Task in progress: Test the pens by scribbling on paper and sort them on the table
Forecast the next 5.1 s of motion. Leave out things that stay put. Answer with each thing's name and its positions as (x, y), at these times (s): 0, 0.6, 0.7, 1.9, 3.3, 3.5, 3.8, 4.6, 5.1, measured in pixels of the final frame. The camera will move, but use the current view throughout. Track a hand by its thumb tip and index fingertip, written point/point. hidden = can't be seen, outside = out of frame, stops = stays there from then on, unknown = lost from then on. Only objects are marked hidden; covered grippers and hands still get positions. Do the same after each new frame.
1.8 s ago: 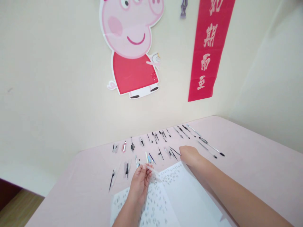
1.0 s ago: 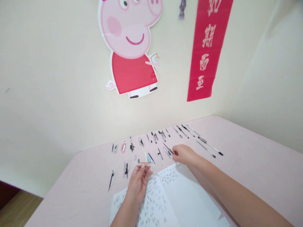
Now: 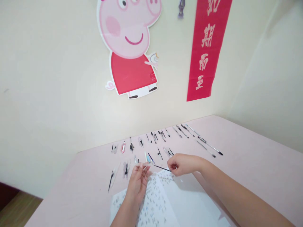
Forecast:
black ink refill: (162, 168) (161, 168) (161, 168) (154, 167) hidden hidden hidden hidden hidden
right hand: (176, 173)/(174, 174) (177, 172)/(175, 174) (176, 172)/(174, 174) (170, 169)/(165, 170) (160, 172)/(157, 167) (159, 171)/(158, 167) (158, 170)/(157, 168) (158, 171)/(161, 173) (187, 153)/(184, 154)

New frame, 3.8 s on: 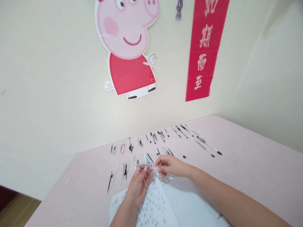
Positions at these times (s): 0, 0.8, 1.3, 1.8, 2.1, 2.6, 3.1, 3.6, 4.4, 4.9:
small black pen end plug: (184, 157) (184, 157) (184, 157) (175, 161) (170, 163) (160, 167) (159, 167) stops
right hand: (157, 171)/(156, 168) (158, 171)/(161, 173) (186, 153)/(183, 154) (184, 155)/(182, 156) (179, 154)/(176, 155) (163, 168)/(159, 168) (161, 169)/(158, 167) (161, 169)/(159, 168) (159, 169)/(158, 168) (159, 167)/(158, 167)

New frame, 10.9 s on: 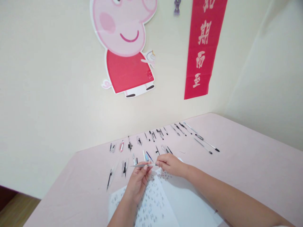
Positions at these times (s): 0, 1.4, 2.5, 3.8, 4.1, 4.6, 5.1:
clear pen barrel: (143, 165) (156, 175) (182, 160) stops
small black pen end plug: (157, 165) (157, 188) (188, 154) (189, 156) (189, 156) (189, 155) (189, 153)
left hand: (148, 166)/(146, 164) (155, 170)/(158, 174) (159, 174)/(158, 177) (160, 184)/(168, 181) stops
right hand: (156, 163)/(161, 169) (157, 167)/(152, 166) (173, 169)/(173, 171) (178, 170)/(176, 171) stops

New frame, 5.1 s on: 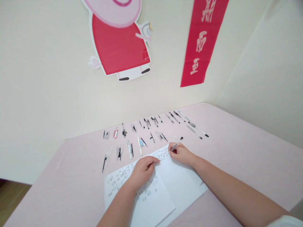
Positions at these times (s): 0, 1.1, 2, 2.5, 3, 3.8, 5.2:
clear pen barrel: (177, 144) (176, 145) (180, 149) (180, 143) (179, 140) (168, 162) (171, 155)
small black pen end plug: (182, 138) (180, 139) (188, 153) (181, 152) (178, 148) (171, 173) (182, 154)
clear pen cap: (176, 137) (176, 137) (176, 137) hidden hidden (156, 156) (156, 157)
left hand: (152, 164)/(160, 163) (152, 165)/(160, 162) (152, 165)/(160, 163) (152, 165)/(160, 163) (153, 165)/(158, 162) (156, 159)/(157, 154) (154, 159)/(156, 158)
right hand: (172, 153)/(170, 154) (173, 155)/(171, 155) (170, 146)/(167, 146) (175, 140)/(171, 136) (176, 139)/(174, 134) (160, 158)/(157, 149) (162, 157)/(162, 157)

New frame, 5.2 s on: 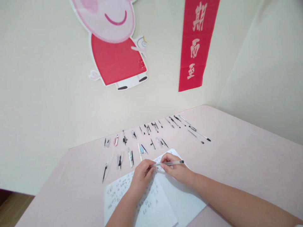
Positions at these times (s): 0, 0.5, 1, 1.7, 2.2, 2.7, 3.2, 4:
clear pen barrel: (171, 163) (167, 158) (167, 157) (160, 156) (154, 160) (154, 161) (170, 141) (187, 137)
small black pen end plug: (182, 162) (178, 154) (177, 153) hidden hidden hidden hidden hidden
clear pen cap: (156, 165) (156, 163) (155, 162) (148, 160) (141, 159) (142, 158) (164, 135) (183, 133)
left hand: (154, 167)/(157, 166) (154, 166)/(157, 166) (154, 166)/(156, 165) (149, 162)/(150, 161) (144, 158)/(143, 158) (145, 158)/(144, 159) (146, 159)/(144, 161) (147, 159)/(146, 162)
right hand: (161, 165)/(162, 165) (163, 158)/(160, 162) (164, 157)/(158, 162) (167, 150)/(169, 152) (165, 164)/(163, 164) (164, 165)/(163, 166) (179, 148)/(175, 147) (191, 142)/(191, 142)

